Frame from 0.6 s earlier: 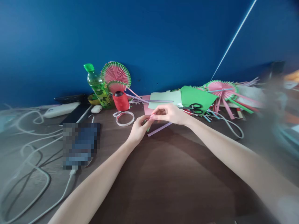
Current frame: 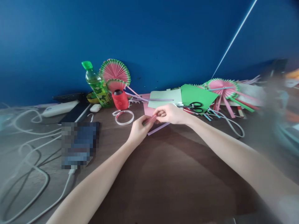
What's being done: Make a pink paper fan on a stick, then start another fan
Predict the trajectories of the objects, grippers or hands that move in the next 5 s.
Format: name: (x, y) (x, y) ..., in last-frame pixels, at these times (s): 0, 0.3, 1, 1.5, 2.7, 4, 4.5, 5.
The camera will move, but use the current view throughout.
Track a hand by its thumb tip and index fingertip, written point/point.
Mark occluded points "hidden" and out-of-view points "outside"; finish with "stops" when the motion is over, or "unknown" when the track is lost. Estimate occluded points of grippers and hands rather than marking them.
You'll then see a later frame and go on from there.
pink pleated paper fan with green rim: (152, 119) (152, 120) (152, 117) (144, 114) (142, 114) (140, 112) (142, 113) (142, 114)
lilac paper stick: (159, 128) (159, 128) (159, 128) (159, 128) (159, 128) (151, 106) (149, 112) (152, 106)
white tape backing strip: hidden hidden (158, 110) (163, 106) (175, 89) hidden hidden hidden
left hand: (157, 119)/(155, 122) (156, 119)/(153, 124) (155, 117)/(154, 117) (141, 111)/(142, 110) (141, 111)/(142, 110) (145, 111)/(140, 111) (145, 110)/(144, 109) (144, 110)/(145, 110)
right hand: (157, 120)/(153, 119) (157, 120)/(153, 120) (156, 111)/(156, 116) (168, 104)/(167, 108) (182, 90)/(176, 89) (156, 109)/(147, 103) (151, 114)/(145, 110) (156, 109)/(152, 105)

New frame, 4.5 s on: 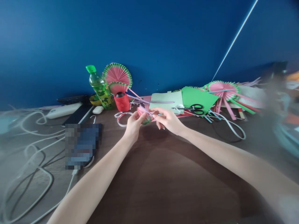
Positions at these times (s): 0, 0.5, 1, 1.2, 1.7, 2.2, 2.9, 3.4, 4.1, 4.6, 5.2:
lilac paper stick: (151, 114) (154, 109) (153, 112) (152, 113) (152, 115) (153, 115) (153, 116) (153, 116) (158, 125) stops
left hand: (147, 112)/(146, 111) (146, 112)/(146, 112) (148, 114)/(144, 111) (148, 114)/(143, 111) (148, 113)/(143, 110) (149, 114)/(143, 109) (152, 117)/(145, 109) (153, 117)/(145, 109) (151, 115)/(147, 106) (149, 112)/(146, 103) (144, 107)/(146, 105)
right hand: (153, 116)/(147, 112) (158, 111)/(153, 107) (155, 114)/(146, 109) (155, 116)/(146, 110) (155, 117)/(146, 111) (155, 117)/(146, 111) (155, 118)/(146, 111) (154, 119)/(145, 111) (155, 119)/(144, 111) (152, 119)/(151, 112) (152, 120)/(151, 118)

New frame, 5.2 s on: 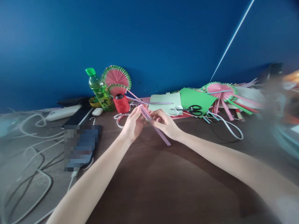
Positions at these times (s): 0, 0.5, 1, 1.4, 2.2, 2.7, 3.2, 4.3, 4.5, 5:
pink pleated paper fan with green rim: (145, 114) (145, 115) (145, 114) (149, 118) (147, 120) (148, 118) (150, 116) stops
lilac paper stick: (156, 127) (157, 129) (157, 122) (162, 127) (162, 129) (162, 128) (163, 126) stops
lilac paper stick: (161, 103) (161, 103) (161, 103) (161, 103) (156, 96) (154, 109) (157, 111) (157, 113) stops
left hand: (143, 109)/(145, 107) (140, 107)/(144, 109) (148, 111)/(149, 110) (147, 116)/(147, 116) (148, 116)/(147, 117) (149, 118)/(149, 116) (152, 116)/(153, 113) (153, 115)/(152, 111) stops
right hand: (150, 121)/(150, 119) (152, 125)/(151, 122) (154, 121)/(151, 119) (153, 112)/(153, 116) (165, 99)/(161, 99) (166, 113)/(156, 111) (170, 110)/(158, 110) (169, 113)/(159, 114) (169, 113)/(158, 114) (166, 116)/(157, 116)

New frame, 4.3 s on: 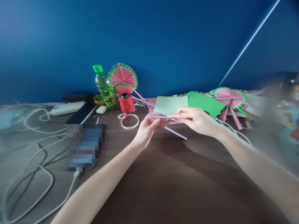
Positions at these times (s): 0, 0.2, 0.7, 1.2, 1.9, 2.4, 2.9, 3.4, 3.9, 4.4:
pink pleated paper fan with green rim: (158, 120) (158, 120) (157, 119) (157, 119) (160, 120) (161, 122) (161, 124) (164, 122) stops
left hand: (161, 119)/(161, 115) (161, 119)/(160, 115) (160, 117)/(160, 114) (158, 113)/(157, 114) (160, 118)/(161, 113) (162, 129)/(161, 119) (164, 130)/(163, 122) (160, 125)/(160, 118) (158, 121)/(158, 114) (160, 120)/(156, 120)
right hand: (178, 118)/(167, 118) (178, 118)/(166, 118) (175, 121)/(165, 120) (170, 125)/(163, 120) (167, 126)/(165, 121) (166, 129)/(165, 124) (166, 128)/(167, 128) (165, 127)/(170, 127) stops

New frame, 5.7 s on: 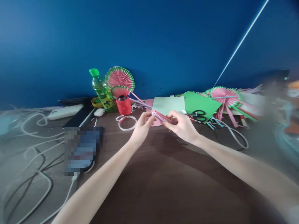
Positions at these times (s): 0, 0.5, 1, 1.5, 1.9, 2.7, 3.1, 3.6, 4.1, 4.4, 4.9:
pink pleated paper fan with green rim: (162, 118) (162, 118) (162, 109) (160, 116) (158, 107) (154, 96) (153, 95) (149, 99) (151, 99) stops
lilac paper stick: hidden hidden (143, 122) (142, 119) (136, 114) (141, 122) (150, 126) (160, 121) (161, 123) (161, 125) (161, 127)
lilac paper stick: (165, 118) (165, 117) (177, 108) (177, 114) (177, 113) (172, 108) (167, 119) (163, 122) (163, 123) (163, 126) (163, 127)
left hand: (156, 117)/(155, 116) (168, 125)/(171, 123) (152, 120)/(152, 127) (142, 120)/(139, 127) (139, 117)/(135, 124) (149, 118)/(147, 123) (154, 116)/(156, 120) (162, 120)/(163, 124) (163, 121)/(164, 125) (164, 122)/(165, 127) (161, 125)/(162, 127)
right hand: (162, 123)/(167, 123) (164, 125)/(166, 118) (174, 107)/(173, 109) (176, 116)/(176, 115) (175, 114)/(181, 112) (173, 110)/(173, 116) (163, 120)/(164, 123) (160, 126)/(163, 130) (160, 129)/(165, 133) (159, 131)/(162, 133) (159, 133)/(160, 132)

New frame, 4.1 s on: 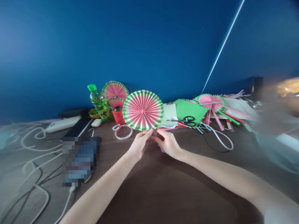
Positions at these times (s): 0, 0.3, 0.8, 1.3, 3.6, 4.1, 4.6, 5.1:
pink pleated paper fan with green rim: (143, 111) (145, 111) (145, 111) (143, 114) (139, 118) (141, 114) (136, 110) (139, 108)
lilac paper stick: (153, 131) (153, 133) (153, 135) (152, 139) (148, 142) (149, 137) (142, 133) (143, 132)
lilac paper stick: (155, 131) (155, 133) (155, 135) (154, 138) (150, 142) (151, 136) (144, 132) (144, 132)
left hand: (154, 129)/(156, 133) (155, 130)/(156, 134) (152, 133)/(154, 135) (153, 134)/(151, 134) (120, 112)/(132, 113) (130, 117)/(131, 115) (136, 119)/(136, 122) (141, 123)/(140, 128)
right hand: (153, 137)/(157, 140) (152, 138)/(155, 140) (152, 140)/(153, 140) (150, 143)/(152, 142) (147, 146)/(149, 151) (147, 138)/(149, 144) (140, 134)/(142, 140) (142, 133)/(141, 138)

